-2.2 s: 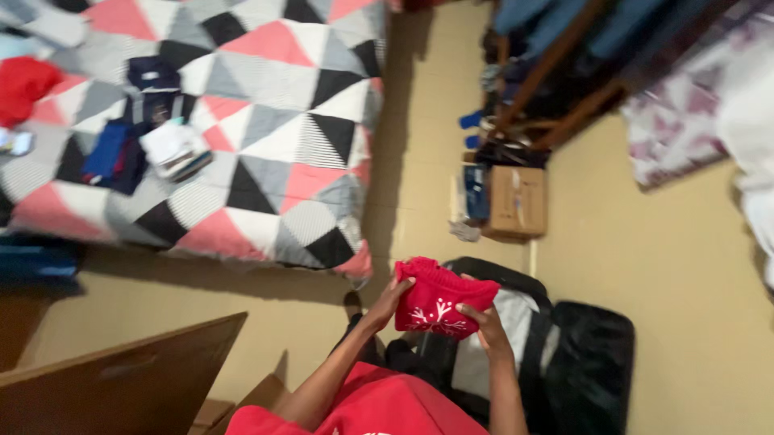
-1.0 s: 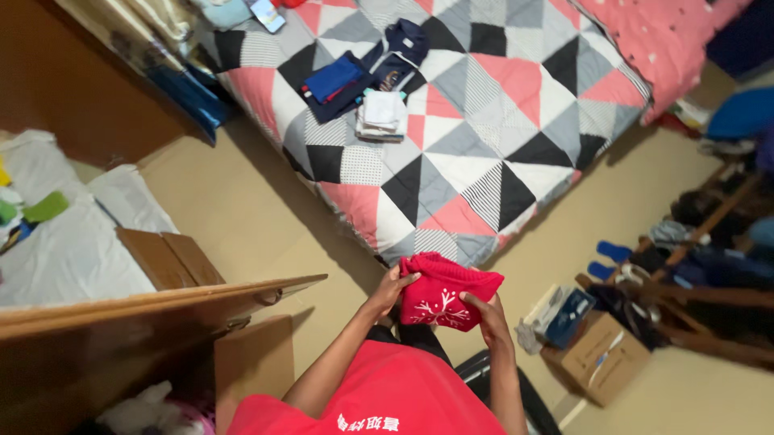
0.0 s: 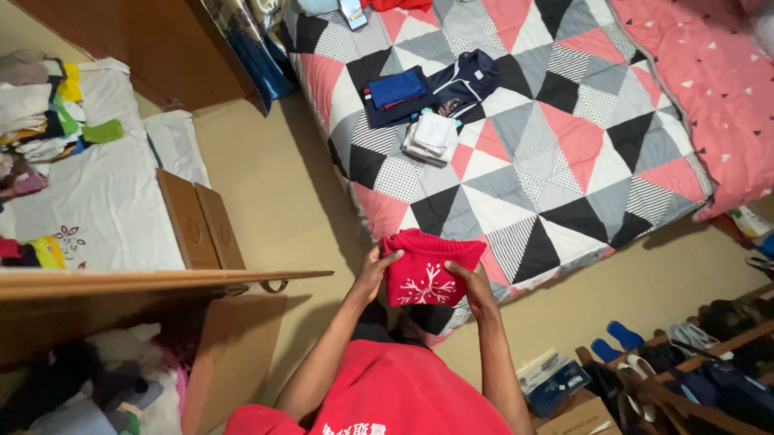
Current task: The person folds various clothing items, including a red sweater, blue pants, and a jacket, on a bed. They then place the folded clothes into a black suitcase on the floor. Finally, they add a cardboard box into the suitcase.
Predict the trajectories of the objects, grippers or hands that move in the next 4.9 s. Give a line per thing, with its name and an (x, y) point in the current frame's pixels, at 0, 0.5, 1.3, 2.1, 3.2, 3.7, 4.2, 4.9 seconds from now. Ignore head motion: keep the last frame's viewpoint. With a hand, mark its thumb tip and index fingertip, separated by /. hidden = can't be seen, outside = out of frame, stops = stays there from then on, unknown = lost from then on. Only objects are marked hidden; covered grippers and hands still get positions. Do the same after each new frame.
red snowflake sweater: (429, 271) (391, 241) (342, 194) (291, 186) (186, 148) (124, 152) (97, 145) (117, 129)
left hand: (400, 253)/(401, 241) (362, 224)/(363, 215) (318, 199)/(307, 192) (277, 206)/(263, 213) (182, 180)/(175, 189) (127, 185)/(122, 194) (104, 174)/(100, 187) (136, 155)/(136, 168)
right hand: (448, 264)/(451, 248) (407, 227)/(415, 212) (349, 172)/(349, 165) (282, 162)/(275, 155) (160, 124)/(152, 126) (82, 130)/(76, 135) (59, 129)/(58, 139) (82, 126)/(87, 138)

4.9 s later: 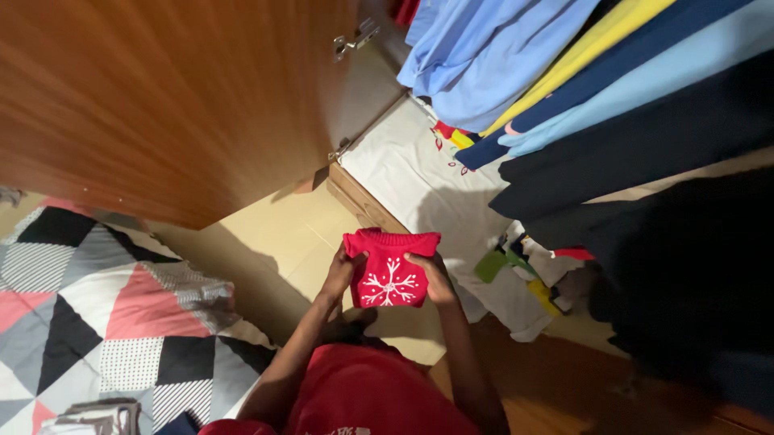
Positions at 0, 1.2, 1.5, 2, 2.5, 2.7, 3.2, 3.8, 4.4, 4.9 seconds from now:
red snowflake sweater: (391, 268) (374, 233) (376, 243) (393, 243) (468, 195) (494, 177) (503, 162) hidden hidden hidden
stack of folded blue and navy clothes: (181, 427) (181, 427) (181, 427) (181, 427) (181, 427) (181, 427) (181, 427) (181, 427) (181, 427) outside
left hand: (365, 252)/(365, 240) (360, 236)/(352, 215) (361, 240)/(357, 227) (382, 233)/(379, 218) (455, 188)/(452, 173) (481, 172)/(481, 153) (500, 161)/(495, 142) (312, 215)/(307, 206) outside outside
right hand: (409, 256)/(406, 246) (405, 230)/(401, 219) (402, 237)/(398, 224) (413, 236)/(408, 228) (480, 198)/(490, 188) (508, 180)/(517, 174) (518, 170)/(529, 164) (360, 185)/(364, 172) (179, 377)/(164, 376) (176, 430)/(154, 419)

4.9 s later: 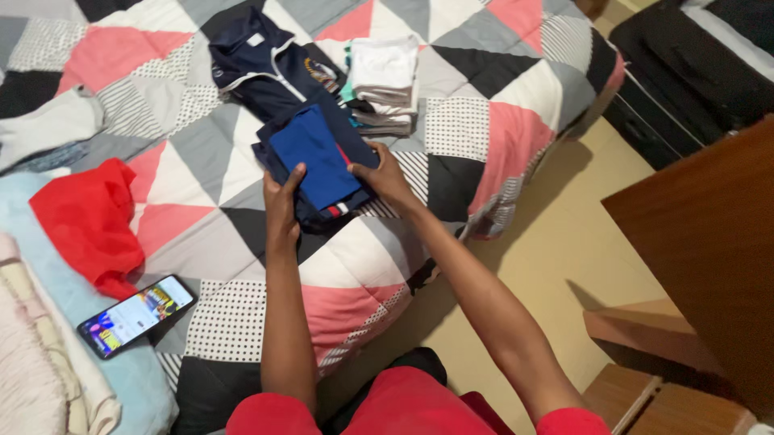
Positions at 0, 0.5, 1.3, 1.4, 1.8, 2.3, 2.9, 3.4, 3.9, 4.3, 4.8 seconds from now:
stack of folded blue and navy clothes: (314, 161) (426, 226) outside outside outside outside hidden hidden hidden outside outside
left hand: (303, 166)/(284, 157) (407, 242)/(404, 220) outside/(708, 425) outside outside outside (454, 188)/(440, 169) (275, 101)/(270, 94) (334, 162)/(326, 155) (484, 222)/(486, 212) outside
right hand: (348, 167)/(362, 145) (503, 242)/(477, 213) outside outside outside outside (660, 329)/(698, 324) (459, 223)/(472, 191) (539, 266)/(555, 244) (636, 340)/(651, 324) outside

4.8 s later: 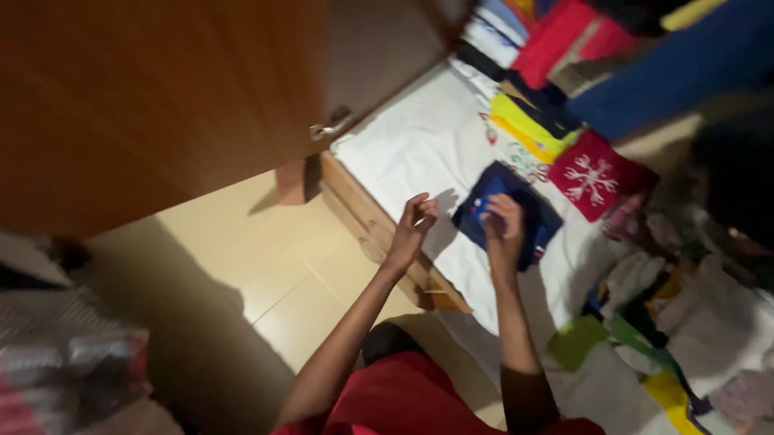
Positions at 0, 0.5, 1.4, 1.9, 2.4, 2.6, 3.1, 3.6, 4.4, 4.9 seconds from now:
stack of folded blue and navy clothes: (508, 215) (506, 222) (614, 184) (610, 190) (613, 181) (611, 181) (600, 179) (604, 179) hidden hidden
left hand: (433, 215)/(426, 197) (490, 205)/(459, 179) (609, 154)/(609, 141) (564, 190)/(570, 179) (564, 179)/(568, 168) (544, 184)/(543, 179) (455, 196)/(466, 181) (388, 227)/(389, 212) outside outside
right hand: (485, 215)/(499, 201) (537, 237)/(547, 231) (637, 174)/(671, 169) (627, 174)/(642, 175) (597, 141)/(609, 136) (584, 135)/(594, 131) (615, 142)/(625, 140) (620, 143)/(631, 141) (219, 263)/(209, 247) outside

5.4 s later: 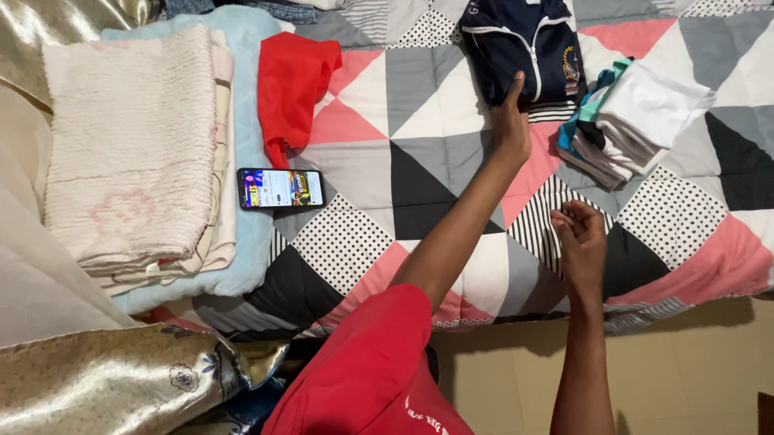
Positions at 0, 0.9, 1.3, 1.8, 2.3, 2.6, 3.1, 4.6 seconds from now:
folded navy zip jacket: (524, 51) (512, 106) (525, 203) (533, 201) (518, 188) (524, 206) (512, 210) outside
left hand: (529, 90)/(511, 76) (483, 135)/(483, 127) (487, 243)/(491, 232) (456, 231)/(480, 217) (460, 204)/(460, 194) (492, 185)/(474, 161) (484, 197)/(464, 177) outside
right hand: (559, 222)/(571, 207) (555, 220)/(566, 207) (513, 257)/(572, 220) (509, 266)/(547, 236) (529, 253)/(538, 238) (530, 277)/(537, 268) (519, 276)/(547, 267) outside

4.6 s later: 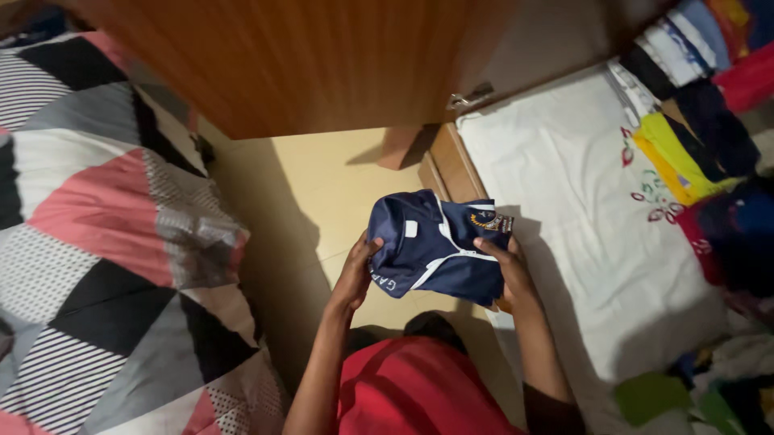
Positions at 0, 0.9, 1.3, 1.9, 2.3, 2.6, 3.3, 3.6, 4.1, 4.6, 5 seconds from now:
folded navy zip jacket: (439, 248) (587, 272) (586, 257) stops
stack of folded white socks: outside outside outside outside outside outside outside (121, 255) (369, 221) (531, 246) (612, 261)
left hand: (380, 240)/(386, 223) (559, 229)/(554, 220) (465, 202)/(470, 187) (45, 387)/(44, 385) outside outside outside (104, 296)/(111, 272) (345, 229)/(350, 215) (520, 228)/(499, 209) (632, 238)/(605, 207)
right hand: (477, 242)/(483, 222) (608, 289)/(623, 282) (607, 260)/(652, 256) (274, 223)/(266, 191) (197, 290)/(171, 265) (214, 276)/(194, 251) (241, 264)/(228, 239) (260, 236)/(256, 218) (421, 196)/(404, 187) (565, 262)/(578, 244) (633, 292)/(643, 281)

